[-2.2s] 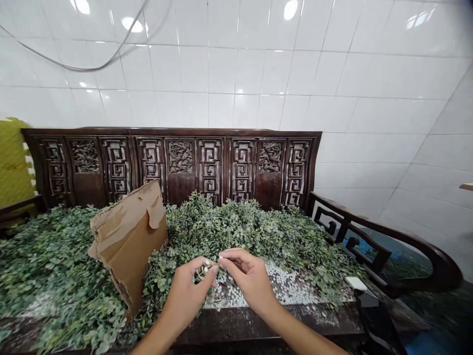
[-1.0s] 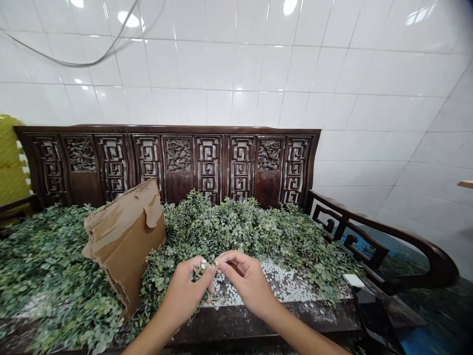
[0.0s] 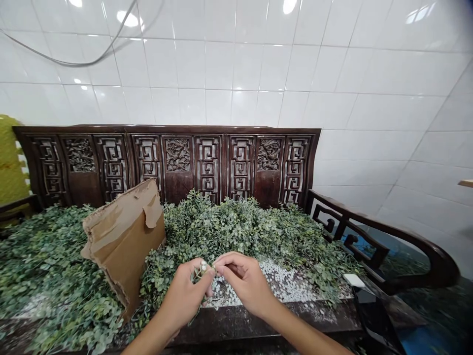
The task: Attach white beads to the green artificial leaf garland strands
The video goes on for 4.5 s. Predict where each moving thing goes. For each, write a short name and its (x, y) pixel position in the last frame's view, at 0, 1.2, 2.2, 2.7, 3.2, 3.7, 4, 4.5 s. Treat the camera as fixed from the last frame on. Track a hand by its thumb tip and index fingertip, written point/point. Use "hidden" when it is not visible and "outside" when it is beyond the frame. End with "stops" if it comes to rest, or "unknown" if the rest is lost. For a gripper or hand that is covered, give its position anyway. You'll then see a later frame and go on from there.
green artificial leaf sprig: hidden hidden (196, 258) (181, 244) (180, 238) (210, 264) (212, 271) (212, 273)
small white bead: hidden hidden hidden hidden hidden (224, 255) (217, 261) (216, 261)
left hand: (219, 266)/(211, 283) (184, 299)/(188, 290) (204, 254)/(201, 262) (178, 233)/(178, 238) (191, 237)/(185, 235) (216, 262)/(214, 274) (216, 267)/(212, 283) (215, 269)/(211, 287)
right hand: (217, 266)/(214, 271) (239, 292)/(232, 295) (242, 285)/(237, 288) (239, 287)/(239, 289) (239, 278)/(236, 276) (224, 251)/(222, 252) (220, 265)/(214, 259) (219, 263)/(214, 262)

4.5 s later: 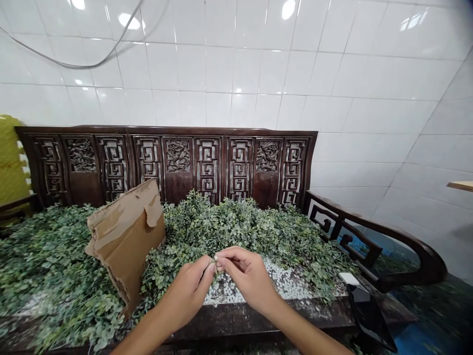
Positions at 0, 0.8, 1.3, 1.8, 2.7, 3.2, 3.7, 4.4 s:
green artificial leaf sprig: (211, 268) (210, 267) (209, 268) (209, 271) (206, 269) (200, 262) stops
small white bead: (216, 257) (213, 259) hidden hidden (209, 256) (200, 249) stops
left hand: (215, 265)/(211, 282) (215, 264)/(206, 282) (212, 264)/(202, 282) (206, 270)/(207, 284) (221, 278)/(214, 277) (213, 265)/(210, 265) (216, 258)/(212, 272) (216, 258)/(213, 271)
right hand: (218, 259)/(213, 258) (219, 262)/(211, 262) (219, 267)/(206, 266) (217, 270)/(203, 267) (223, 263)/(226, 261) (219, 266)/(215, 263) stops

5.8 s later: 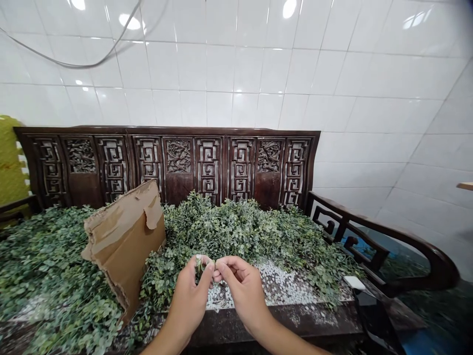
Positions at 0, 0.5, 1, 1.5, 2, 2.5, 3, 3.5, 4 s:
green artificial leaf sprig: (201, 268) (205, 264) (208, 276) (193, 283) (194, 271) (205, 294) (206, 290) stops
left hand: (215, 259)/(214, 267) (220, 261)/(217, 261) (214, 268)/(214, 277) (205, 260)/(204, 264) (208, 258)/(210, 267) (215, 263)/(218, 262) (219, 268)/(218, 277) (216, 265)/(216, 277) (216, 265)/(214, 275)
right hand: (219, 263)/(216, 267) (223, 255)/(219, 259) (220, 266)/(218, 270) (233, 299)/(229, 297) (230, 295)/(224, 293) (224, 262)/(219, 256) (221, 262)/(215, 260) (219, 262)/(213, 263) (219, 263)/(213, 265)

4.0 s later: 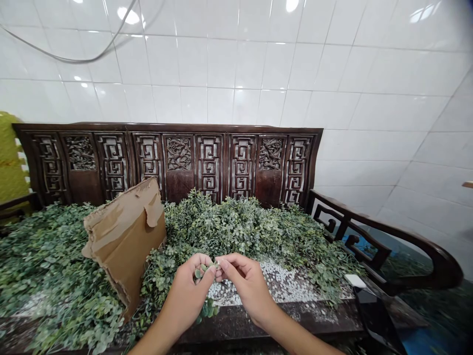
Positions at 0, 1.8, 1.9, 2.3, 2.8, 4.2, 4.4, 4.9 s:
green artificial leaf sprig: hidden hidden (179, 289) (201, 277) (208, 276) (207, 288) (206, 288) (204, 280)
small white bead: hidden hidden hidden hidden (218, 264) (213, 277) stops
left hand: (217, 263)/(216, 274) (192, 287)/(192, 279) (186, 288)/(186, 280) (199, 283)/(207, 273) (215, 268)/(216, 280) (213, 281)/(209, 289) (212, 280)/(207, 287) (212, 273)/(208, 278)
right hand: (220, 261)/(214, 263) (240, 294)/(232, 294) (240, 290)/(232, 290) (222, 267)/(221, 266) (218, 264)/(217, 268) (215, 278)/(213, 281) (214, 278)/(211, 281) (223, 267)/(219, 275)

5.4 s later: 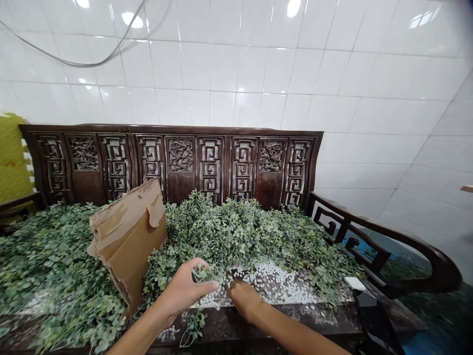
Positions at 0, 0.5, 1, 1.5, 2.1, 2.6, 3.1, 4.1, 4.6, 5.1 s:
green artificial leaf sprig: (203, 274) (200, 275) (202, 279) (211, 286) (211, 287) (208, 288) (209, 288) (208, 275) (209, 283) (200, 275)
left hand: (216, 279)/(208, 269) (215, 266)/(211, 285) (211, 274)/(211, 291) (217, 276)/(215, 297) (217, 277)/(213, 300) (214, 278)/(211, 299) (213, 278)/(210, 300) (218, 274)/(214, 288) (220, 289)/(218, 287) (216, 277)/(208, 279)
right hand: (238, 301)/(231, 300) (238, 299)/(231, 292) (222, 283)/(218, 285) (218, 274)/(216, 269) (218, 283)/(222, 277) (219, 277)/(219, 277) (219, 281)/(221, 280) (219, 270)/(218, 272) (242, 298)/(237, 301) (228, 279)/(225, 279)

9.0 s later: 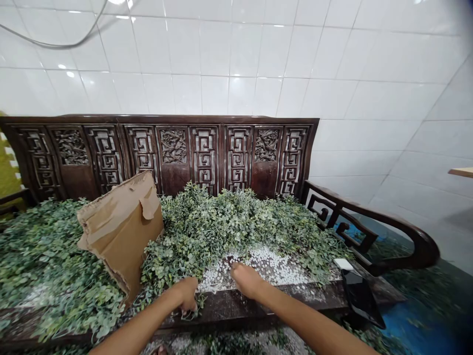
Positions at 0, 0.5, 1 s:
green artificial leaf sprig: (192, 307) (213, 265) (209, 264)
left hand: (208, 294)/(207, 289) (219, 262)/(218, 259) (216, 255)/(216, 263)
right hand: (240, 280)/(234, 282) (221, 255)/(219, 258) (218, 249)/(216, 250)

